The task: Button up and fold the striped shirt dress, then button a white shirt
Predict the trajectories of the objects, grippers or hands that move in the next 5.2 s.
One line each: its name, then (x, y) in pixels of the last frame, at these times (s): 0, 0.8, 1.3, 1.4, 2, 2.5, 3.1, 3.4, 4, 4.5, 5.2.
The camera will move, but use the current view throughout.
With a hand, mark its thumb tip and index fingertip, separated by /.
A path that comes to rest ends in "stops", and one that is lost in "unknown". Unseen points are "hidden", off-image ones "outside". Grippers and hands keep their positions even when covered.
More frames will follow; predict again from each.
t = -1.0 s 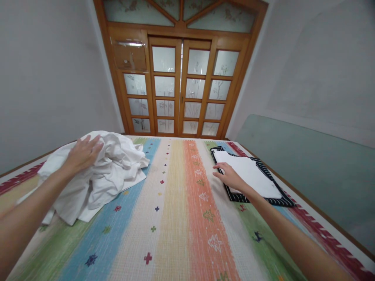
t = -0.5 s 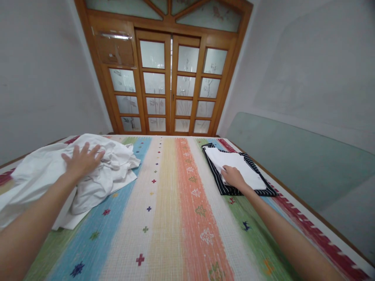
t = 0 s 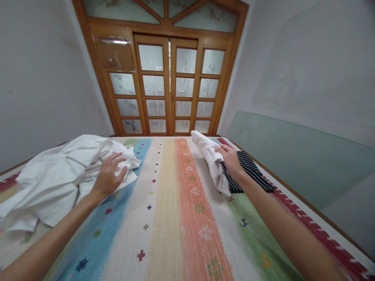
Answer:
white collared shirt: (212, 160) (181, 203) (183, 205) (183, 206) (172, 184) (165, 199) (162, 205) (159, 213) (164, 199) (161, 189) (162, 165)
left hand: (128, 167)/(128, 161) (169, 182)/(171, 178) (181, 182)/(182, 183) (179, 180)/(181, 177) (132, 174)/(132, 175) (132, 184)/(133, 175) (142, 173)/(143, 174) (155, 176)/(152, 178) (160, 161)/(152, 165) (160, 130)/(150, 131) (119, 77)/(112, 83)
right hand: (216, 148)/(213, 149) (174, 173)/(173, 175) (180, 182)/(172, 168) (185, 175)/(176, 164) (228, 152)/(230, 148) (212, 165)/(212, 157) (178, 184)/(175, 180) (173, 199)/(170, 197) (181, 164)/(176, 153) (170, 157)/(160, 126) (203, 91)/(201, 99)

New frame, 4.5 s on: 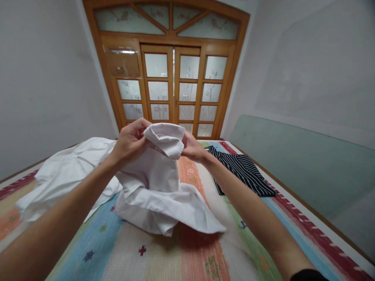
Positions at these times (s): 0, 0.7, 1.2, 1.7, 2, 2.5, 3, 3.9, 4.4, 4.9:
white collared shirt: (159, 181) (163, 163) (162, 193) (160, 208) (161, 209) (159, 210) stops
left hand: (162, 133)/(153, 135) (128, 89)/(122, 95) (153, 148)/(148, 144) (141, 178)/(129, 167) (129, 193)/(118, 183) (121, 182)/(115, 180) (114, 184)/(126, 171) (135, 176)/(135, 174) (146, 183)/(149, 179) (148, 181)/(151, 181)
right hand: (170, 157)/(162, 130) (200, 100)/(199, 106) (184, 145)/(188, 145) (199, 189)/(199, 179) (211, 172)/(208, 174) (204, 163)/(201, 160) (190, 180)/(185, 182) (207, 163)/(204, 166) (155, 184)/(155, 184) (152, 185)/(157, 183)

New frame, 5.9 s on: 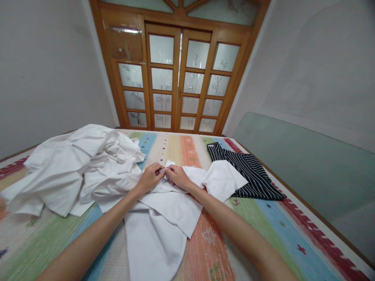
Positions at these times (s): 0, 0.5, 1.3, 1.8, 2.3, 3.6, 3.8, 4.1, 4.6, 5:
white collared shirt: (162, 203) (164, 201) (164, 201) (163, 197) (163, 204) (165, 207) (165, 208) (166, 208) (171, 193) (172, 200)
left hand: (165, 171)/(165, 172) (166, 170)/(166, 173) (165, 168)/(164, 174) (151, 159)/(149, 165) (156, 169)/(154, 175) (168, 183)/(168, 187) (168, 183)/(168, 188) (169, 187)/(172, 190) (144, 161)/(144, 163) (168, 202)/(169, 175)
right hand: (166, 170)/(168, 176) (171, 167)/(173, 171) (169, 170)/(172, 173) (183, 154)/(184, 159) (164, 171)/(169, 178) (169, 180)/(174, 187) (170, 182)/(175, 188) (178, 177)/(178, 180) (206, 138)/(209, 143) (184, 166)/(187, 171)

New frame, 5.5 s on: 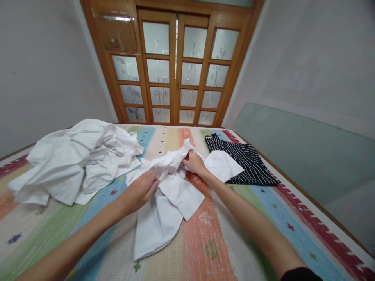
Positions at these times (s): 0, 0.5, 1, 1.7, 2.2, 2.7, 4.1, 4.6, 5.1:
white collared shirt: (169, 186) (170, 184) (171, 170) (172, 183) (172, 184) (171, 185) (170, 184) (172, 186) (171, 188)
left hand: (160, 184)/(159, 188) (159, 187)/(168, 187) (130, 171)/(127, 170) (176, 163)/(179, 161) (174, 164)/(176, 163) (175, 164)/(176, 169) (171, 164)/(170, 158) (176, 167)/(176, 169) (176, 170)/(178, 173)
right hand: (183, 160)/(184, 157) (187, 156)/(183, 153) (193, 147)/(190, 143) (178, 161)/(179, 163) (180, 160)/(183, 166) (176, 165)/(180, 170) (176, 161)/(178, 170) (179, 164)/(182, 174) (176, 169)/(181, 180)

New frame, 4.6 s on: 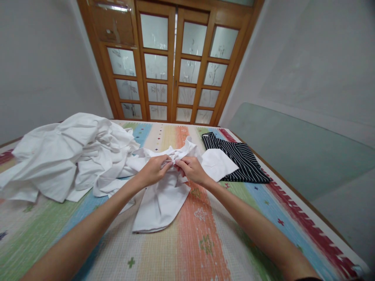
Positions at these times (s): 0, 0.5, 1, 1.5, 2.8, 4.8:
white collared shirt: (168, 183) (167, 184) (168, 182) (173, 183) (173, 184) (155, 182)
left hand: (173, 163)/(172, 166) (172, 166)/(174, 170) (159, 165)/(163, 166) (153, 163)/(157, 162) (173, 169)/(170, 171) (153, 183)/(152, 162)
right hand: (176, 160)/(178, 171) (173, 166)/(177, 176) (188, 159)/(190, 165) (174, 158)/(177, 169) (173, 162)/(177, 168) unknown

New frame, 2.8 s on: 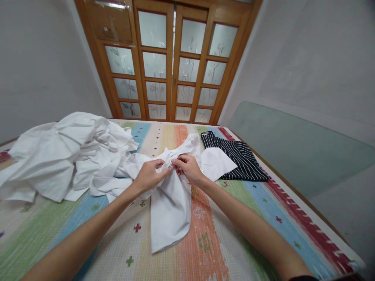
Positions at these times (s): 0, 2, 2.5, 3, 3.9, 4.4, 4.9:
white collared shirt: (172, 183) (154, 181) (118, 157) (83, 134) (89, 144) (81, 143) (87, 143)
black striped shirt dress: (237, 158) (237, 158) (237, 158) (237, 158) (237, 158) (237, 158) (222, 157)
left hand: (171, 168)/(168, 170) (151, 182)/(150, 161) unknown

